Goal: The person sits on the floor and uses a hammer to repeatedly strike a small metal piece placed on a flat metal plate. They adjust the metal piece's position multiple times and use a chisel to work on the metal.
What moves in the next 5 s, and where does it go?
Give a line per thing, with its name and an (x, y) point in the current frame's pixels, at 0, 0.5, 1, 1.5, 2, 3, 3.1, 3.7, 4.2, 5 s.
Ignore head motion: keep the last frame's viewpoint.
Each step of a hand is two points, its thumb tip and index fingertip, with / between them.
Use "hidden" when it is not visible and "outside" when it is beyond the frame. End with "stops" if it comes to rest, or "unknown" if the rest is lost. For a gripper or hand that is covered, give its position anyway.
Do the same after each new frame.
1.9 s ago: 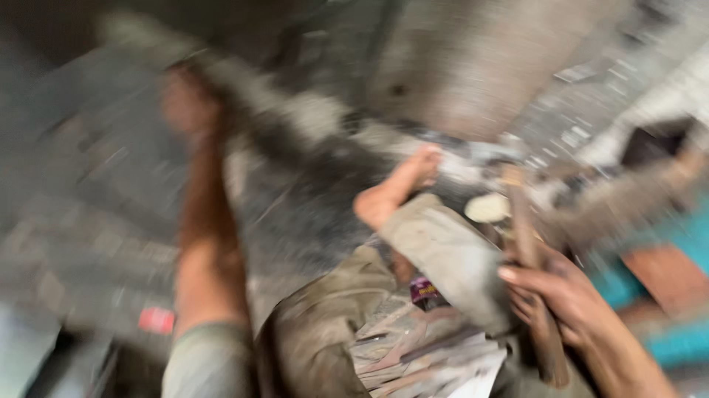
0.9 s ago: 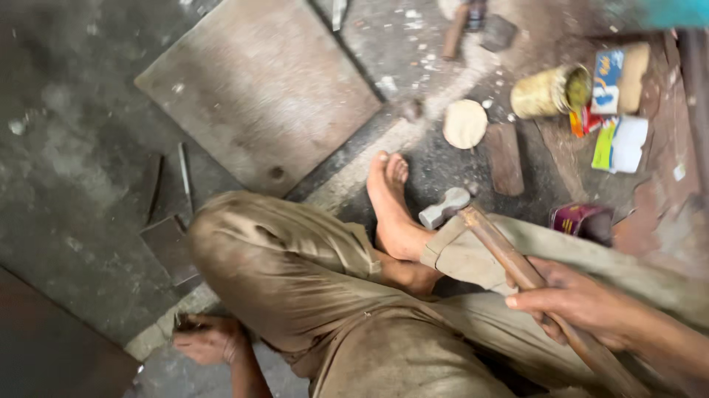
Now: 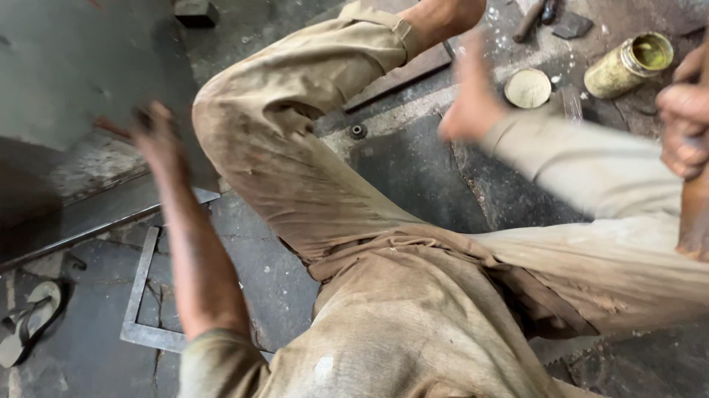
wooden-handled ball-peen hammer: (698, 166) outside (587, 129) (564, 135) (516, 145) (495, 169) (495, 169) (495, 169) (495, 169) (408, 60)
dark metal block: (572, 24) (572, 24) (572, 24) (572, 24) (572, 24) outside outside outside (317, 8) (320, 14)
bunch of rusty metal strips: (138, 122) (402, 60) (430, 135) (417, 131) (422, 126) stops
small rusty metal strip: hidden hidden hidden hidden (375, 42) (383, 57) (371, 66) (399, 48) stops
left hand: (160, 110)/(151, 106) (420, 50)/(404, 27) (416, 145)/(404, 111) (390, 142)/(388, 140) (370, 41)/(365, 31) (375, 62)/(370, 40) (371, 64)/(360, 31) (347, 57)/(322, 22) (386, 73)/(376, 25) (381, 72)/(373, 29)
right hand: (595, 68)/(605, 51) (671, 166)/(676, 156) (568, 155)/(570, 147) (543, 149)/(546, 144) (502, 159)/(507, 154) (623, 40)/outside (620, 34)/outside (398, 59)/(394, 13) (470, 110)/(507, 78) (422, 69)/(437, 61)

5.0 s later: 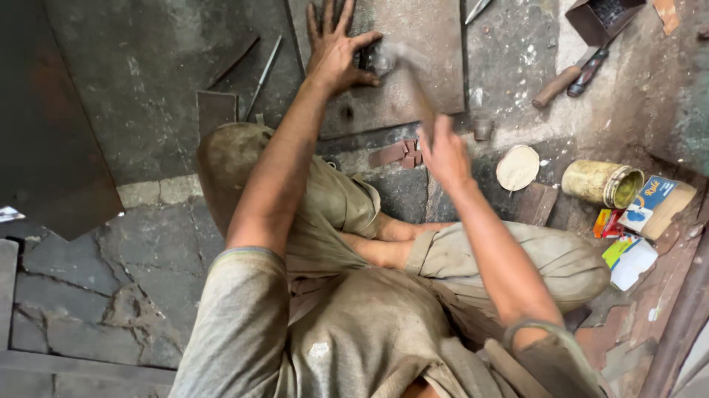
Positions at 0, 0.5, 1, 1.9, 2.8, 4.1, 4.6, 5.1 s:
wooden-handled ball-peen hammer: (424, 108) (471, 137) (443, 116) (513, 157) (495, 169) (470, 119) (518, 164) (528, 181)
dark metal block: (378, 59) (381, 67) (395, 65) (360, 48) (349, 44) (387, 71) (344, 56) (331, 59)
small rusty metal strip: (400, 71) (400, 71) (400, 71) (400, 71) (400, 71) (400, 71) (400, 71) (400, 90)
left hand: (374, 90)/(377, 39) (371, 98)/(383, 47) (384, 95)/(399, 44) (359, 77)/(352, 25) (348, 78)/(336, 29) (380, 104)/(378, 56) (365, 84)/(350, 40) (397, 103)/(390, 88)
right hand: (432, 119)/(448, 114) (456, 164)/(465, 163) (452, 132)/(457, 134) (493, 182)/(485, 185) (482, 179)/(472, 186) (450, 159)/(459, 151) (500, 186)/(492, 188) (519, 186)/(500, 193)

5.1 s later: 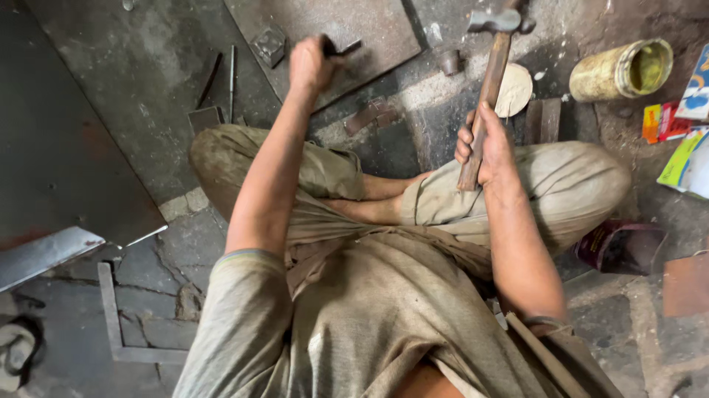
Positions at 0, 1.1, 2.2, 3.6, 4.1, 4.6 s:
wooden-handled ball-peen hammer: (489, 94) (482, 99) (457, 16) (391, 47) (366, 64) (466, 68)
dark metal block: (269, 46) (269, 46) (332, 34) (346, 28) (320, 38) (324, 33)
small rusty metal strip: (346, 50) (390, 161) stops
left hand: (345, 63)/(334, 51) (341, 53)/(330, 32) (339, 66)/(321, 19) (356, 52)/(344, 5) (330, 66)/(314, 18) (332, 43)/(326, 20)
right hand: (487, 105)/(471, 119) (481, 106)/(467, 121) (442, 82)/(436, 77) (393, 70)/(407, 68) (374, 80)/(386, 79) (457, 92)/(454, 105)

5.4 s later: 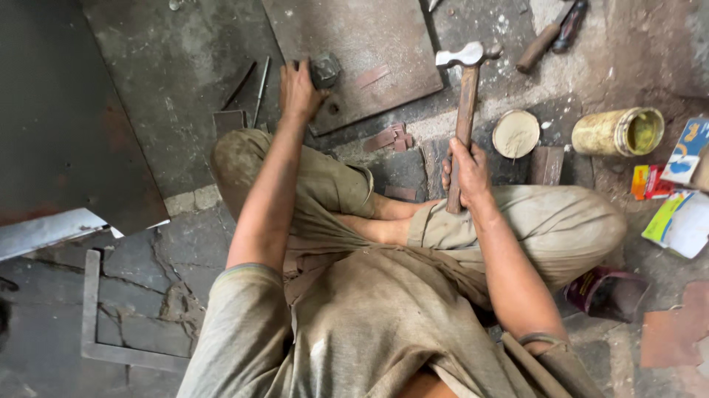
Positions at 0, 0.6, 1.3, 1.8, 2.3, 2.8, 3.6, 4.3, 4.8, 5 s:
wooden-handled ball-peen hammer: (464, 122) (479, 91) (496, 120) (487, 138) (488, 134) (489, 126) (454, 105) (430, 67) (442, 81) (435, 68)
dark metal block: (323, 70) (361, 67) (309, 69) (309, 69) (309, 69) (309, 69) (363, 72) (359, 67) (378, 64) (377, 69)
small rusty metal strip: (372, 75) (363, 80) (355, 84) (377, 146) (390, 185) stops
small rusty metal strip: hidden hidden hidden hidden (371, 142) (382, 78) (396, 180) stops
left hand: (327, 93)/(307, 56) (363, 100)/(345, 56) (354, 89)/(340, 66) (380, 159)/(378, 148) (361, 144)/(359, 140) (370, 85)/(363, 72) (361, 100)/(344, 55) (362, 97)/(349, 57) (376, 92)/(367, 49) (376, 93)/(370, 51)
right hand: (454, 140)/(453, 152) (436, 124)/(437, 124) (489, 137)/(478, 150) (489, 138)/(473, 152) (488, 137)/(473, 150) (482, 136)/(471, 149) (445, 132)/(446, 143) (430, 103)/(431, 112) (449, 105)/(447, 111) (436, 103)/(438, 112)

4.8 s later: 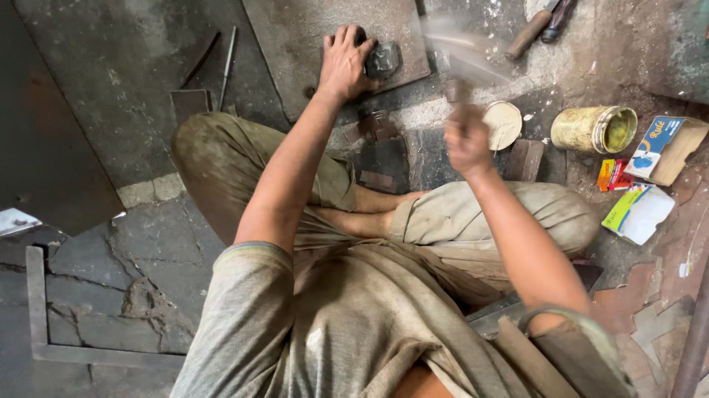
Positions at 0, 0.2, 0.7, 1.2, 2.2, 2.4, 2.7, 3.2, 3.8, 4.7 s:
wooden-handled ball-peen hammer: (460, 88) (453, 74) (437, 95) (464, 86) (518, 156) (517, 150) (517, 142) (518, 118) (496, 94) (538, 125)
dark metal block: (383, 60) (383, 66) (371, 63) (342, 67) (333, 73) (333, 73) (333, 73) (332, 60) (373, 70) (387, 71)
small rusty metal strip: hidden hidden hidden hidden hidden (385, 138) (374, 108) (390, 74) stops
left hand: (378, 89)/(371, 42) (378, 90)/(374, 44) (364, 93)/(357, 45) (343, 98)/(329, 50) (379, 154)/(376, 140) (371, 142)/(363, 132) (368, 105)/(362, 103) (333, 84)/(317, 51) (368, 100)/(362, 51) (381, 91)/(380, 45)
right hand: (465, 113)/(461, 119) (452, 110)/(451, 119) (437, 121)/(440, 129) (461, 121)/(457, 132) (537, 145)/(508, 155) (534, 141)/(506, 153) (527, 140)/(503, 151) (516, 133)/(498, 146) (485, 139)/(477, 138) (476, 117)/(477, 115)

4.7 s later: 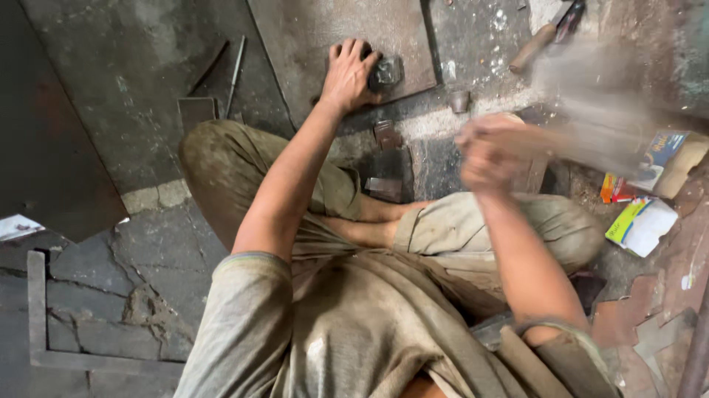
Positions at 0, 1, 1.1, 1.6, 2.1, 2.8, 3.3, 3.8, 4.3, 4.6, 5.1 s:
wooden-handled ball-peen hammer: (537, 135) (423, 106) (411, 98) (517, 117) (508, 149) (507, 146) (508, 135) (503, 132) (500, 137) (499, 139) (499, 129)
dark metal block: (385, 73) (359, 68) (360, 70) (319, 71) stops
small rusty metal strip: (389, 76) (389, 76) (386, 77) (375, 80) (394, 182) (387, 183) stops
small rusty metal strip: hidden hidden hidden hidden hidden hidden (386, 126) (385, 125) (377, 129) (375, 127) (379, 76)
left hand: (380, 93)/(378, 46) (357, 98)/(353, 49) (356, 98)/(350, 48) (370, 80)/(365, 59) (384, 174)/(383, 160) (381, 142)/(385, 123) (385, 144)/(383, 131) (384, 133)/(383, 120) (378, 131)/(379, 124) (372, 129)/(373, 119) (368, 71)/(374, 57)
right hand: (473, 125)/(475, 123) (426, 127)/(438, 122) (421, 126)/(431, 127) (502, 143)/(495, 151) (511, 142)/(495, 152) (504, 145)/(491, 155) (497, 142)/(488, 153) (490, 143)/(485, 152) (484, 147)/(482, 150) stops

